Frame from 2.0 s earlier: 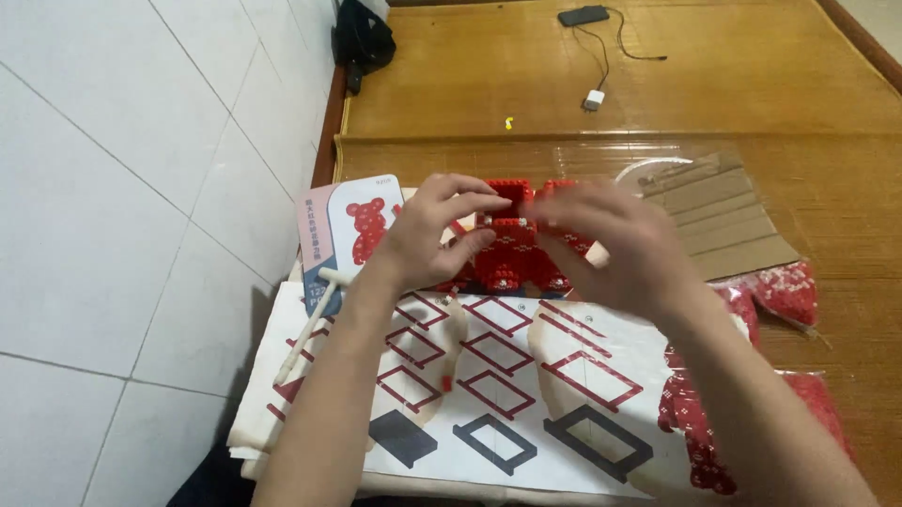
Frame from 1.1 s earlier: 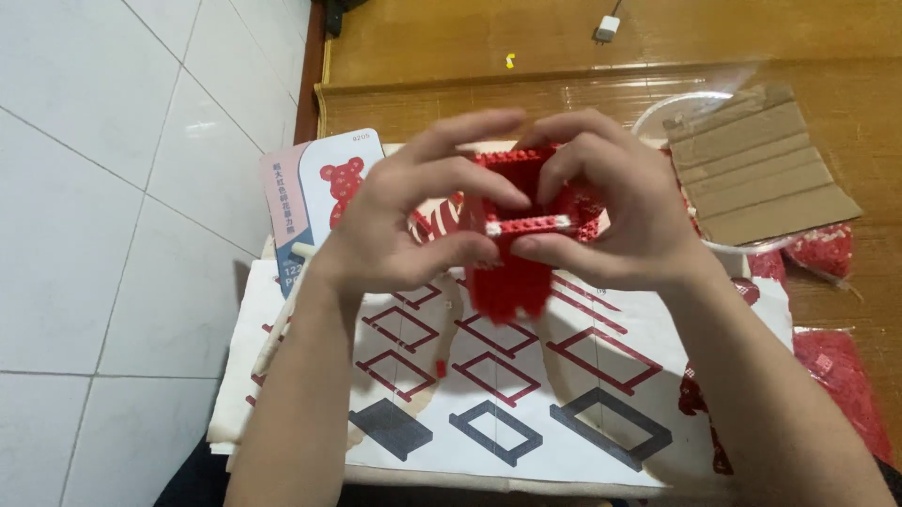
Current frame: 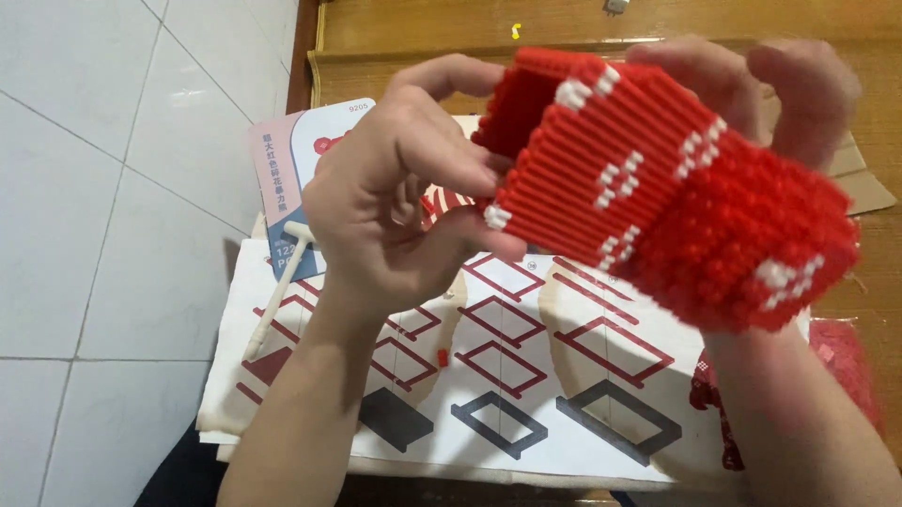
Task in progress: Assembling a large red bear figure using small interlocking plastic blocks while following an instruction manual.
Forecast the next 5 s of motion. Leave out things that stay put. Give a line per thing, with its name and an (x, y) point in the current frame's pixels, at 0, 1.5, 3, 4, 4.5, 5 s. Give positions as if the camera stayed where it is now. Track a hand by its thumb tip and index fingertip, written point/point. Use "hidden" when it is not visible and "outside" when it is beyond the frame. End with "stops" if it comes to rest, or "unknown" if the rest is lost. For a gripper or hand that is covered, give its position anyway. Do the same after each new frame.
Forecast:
red block bear leg with foot: (669, 190) (655, 168) (689, 132) (747, 143) (738, 153) (656, 186)
booklet with red bear picture: (310, 180) (310, 180) (310, 180) (388, 177) (396, 178) (309, 185)
left hand: (528, 240)/(486, 206) (499, 190)/(528, 148) (270, 64)/(233, 18) (302, 94)/(290, 68) (315, 104)/(304, 76) (245, 132)/(235, 128)
right hand: (609, 229)/(732, 72) (599, 204)/(657, 117) (618, 211)/(742, 125) (589, 230)/(627, 167) (593, 235)/(620, 168) (659, 224)/(692, 104)

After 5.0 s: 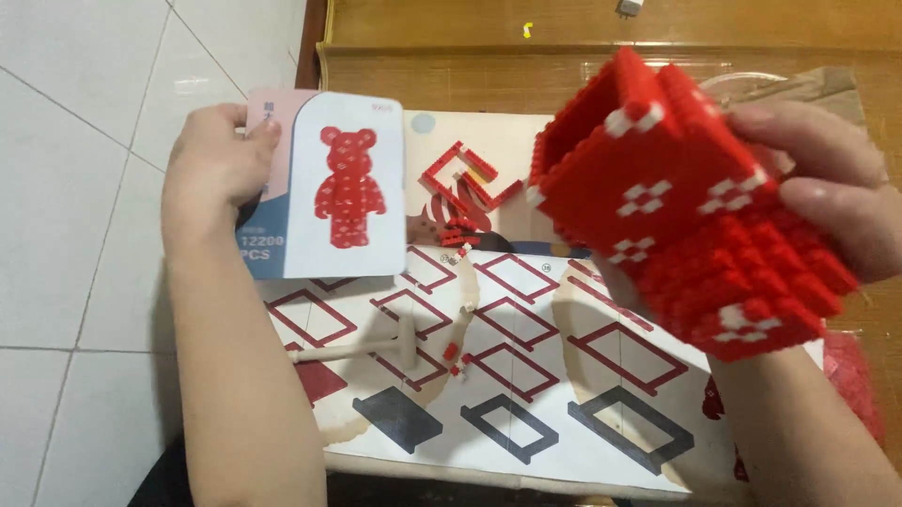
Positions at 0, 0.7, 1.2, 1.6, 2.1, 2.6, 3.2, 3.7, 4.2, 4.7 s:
red block bear leg with foot: (691, 208) (729, 260) (734, 249) (716, 240) (712, 230) (730, 230) (733, 233) (733, 229) (769, 209) (742, 217)
red block rectangular ring section: hidden hidden hidden hidden (557, 229) (565, 230) (566, 233) (568, 228) (426, 156) (438, 151)
booklet with red bear picture: (324, 186) (331, 205) stops
left hand: (263, 129)/(251, 124) (622, 389)/(667, 136) (619, 299)/(629, 168) (587, 286)/(637, 143) (566, 297)/(610, 141) (573, 298)/(625, 132) (572, 299)/(624, 139) (597, 288)/(630, 134) (490, 281)/(485, 36) (477, 233)/(496, 78)
right hand: (692, 247)/(734, 128) (689, 305)/(800, 173) (685, 279)/(801, 189) (682, 259)/(817, 157) (666, 270)/(802, 170) (641, 270)/(785, 164) (624, 265)/(793, 144) (631, 262)/(801, 132) (648, 241)/(856, 127) (639, 237)/(851, 154)

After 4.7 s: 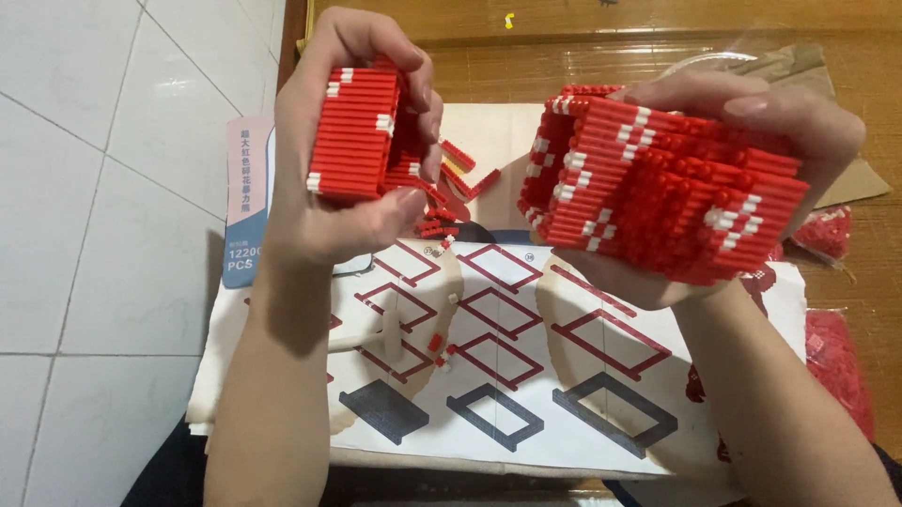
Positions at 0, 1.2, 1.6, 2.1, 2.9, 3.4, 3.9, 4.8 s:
red block bear leg with foot: (662, 190) (590, 251) (585, 255) (577, 255) (587, 256) (529, 285) (504, 319) (526, 311)
red block rectangular ring section: (366, 137) (466, 200) (453, 209) (455, 208) (462, 209) (415, 213) (414, 225) (427, 218)
left hand: (411, 215)/(417, 63) (467, 323)/(510, 133) (459, 329)/(496, 145) (470, 322)/(503, 148) (477, 311)/(507, 146) (417, 322)/(470, 147) (389, 349)/(474, 182) (405, 342)/(482, 169)
right hand: (579, 217)/(743, 121) (551, 278)/(577, 135) (625, 247)/(578, 149) (539, 290)/(550, 156) (546, 308)/(551, 153) (516, 272)/(538, 238) (497, 252)/(516, 213) (485, 285)/(527, 211)

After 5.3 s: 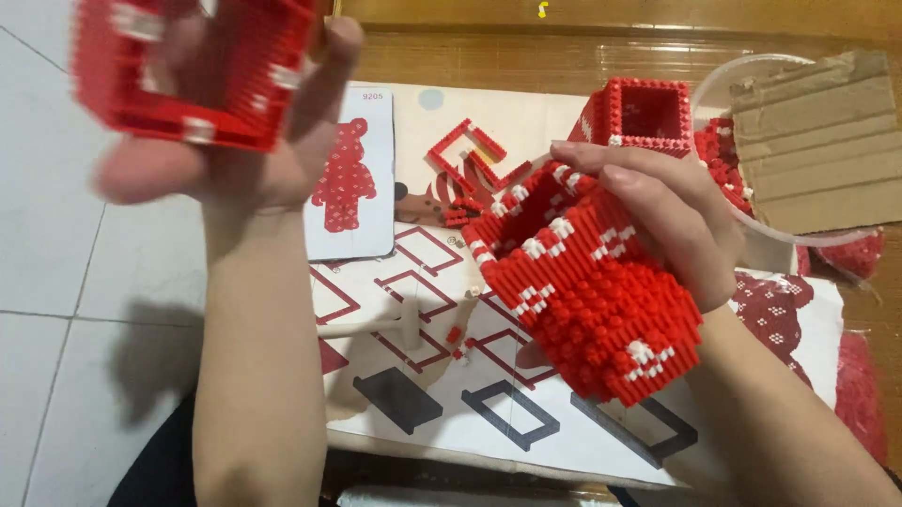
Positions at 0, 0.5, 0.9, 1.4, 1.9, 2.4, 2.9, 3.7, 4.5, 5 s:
red block bear leg with foot: (585, 289) (596, 296) (608, 294) (596, 271) (638, 233) (620, 208) (625, 221) (637, 204) (611, 171) (623, 184)
red block rectangular ring section: (197, 68) (495, 141) (564, 181) (565, 171) hidden hidden hidden hidden hidden hidden
left hand: (116, 206)/outside (450, 272)/(511, 45) (518, 288)/(603, 117) (516, 252)/(612, 111) (576, 248)/(619, 44) (591, 294)/(609, 23) (602, 283)/(632, 59) (590, 235)/(639, 60) (605, 140)/(625, 75) (636, 154)/(650, 102)
right hand: (569, 221)/(604, 181) (641, 190)/(582, 157) (678, 153)/(598, 96) (579, 192)/(636, 148) (567, 204)/(691, 121) (592, 251)/(774, 57) (600, 283)/(718, 81) (598, 229)/(719, 73) (643, 277)/(693, 51) (640, 234)/(674, 74)

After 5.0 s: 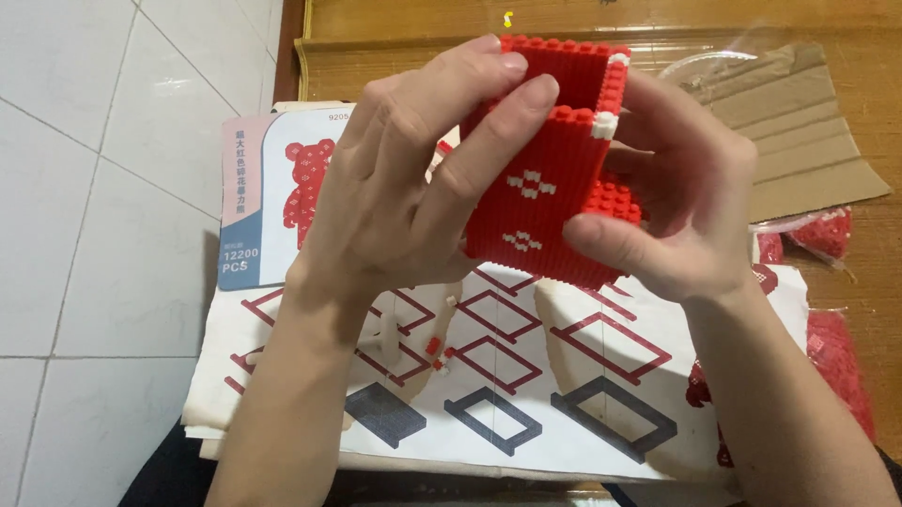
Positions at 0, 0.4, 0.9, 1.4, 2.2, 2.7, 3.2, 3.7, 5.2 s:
red block bear leg with foot: (550, 183) (554, 187) (557, 188) (557, 190) (556, 189) (548, 183) (574, 171) (643, 149) (629, 128)
left hand: (568, 154)/(553, 106) (566, 155)/(562, 111) (566, 152)/(567, 118) (567, 144)/(562, 120) (555, 142)/(564, 108) (558, 140)/(558, 108) (533, 232)/(537, 87) (545, 227)/(538, 108) (546, 238)/(524, 81)
right hand: (568, 229)/(580, 78) (594, 205)/(580, 96) (601, 204)/(580, 88) (587, 207)/(583, 88) (599, 197)/(584, 88) (572, 214)/(581, 65) (537, 221)/(580, 86) (554, 237)/(761, 38) (575, 212)/(695, 42)

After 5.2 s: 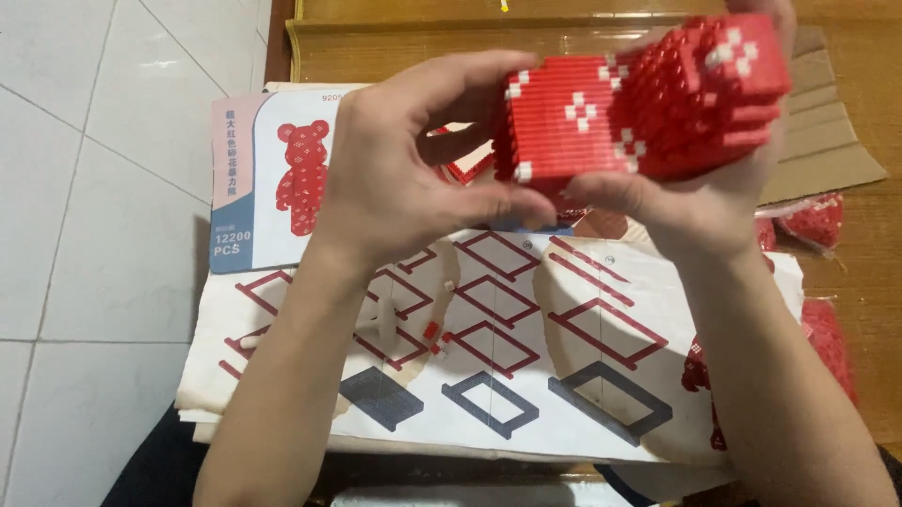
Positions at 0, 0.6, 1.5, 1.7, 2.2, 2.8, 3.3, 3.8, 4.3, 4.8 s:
red block bear leg with foot: (641, 113) (684, 94) (618, 114) (618, 126) (632, 129) (459, 35) (435, 64) (464, 67) (474, 103) (474, 103)
red block rectangular ring section: hidden hidden hidden hidden (503, 149) (312, 61) (371, 88) (380, 102) (397, 124) (589, 195)
partial frame of thin red block strips: (462, 165) (462, 165) (462, 165) (462, 165) (462, 165) (462, 165) (462, 165) (458, 198) (444, 221) hidden
left hand: (553, 226)/(535, 61) (561, 232)/(553, 48) (528, 186)/(508, 77) (524, 207)/(514, 102) (496, 210)/(506, 105) (284, 63)/outside (422, 90)/(394, 32) (476, 231)/(461, 184) (426, 201)/(465, 62) (606, 285)/(622, 122)
right hand: (581, 201)/(712, 23) (684, 85)/outside (505, 152)/(558, 106) (514, 176)/(548, 140) (516, 161)/(572, 148) (451, 47)/(513, 7) (414, 3)/(460, 3) (420, 40)/(464, 9) outside (549, 265)/(616, 184)

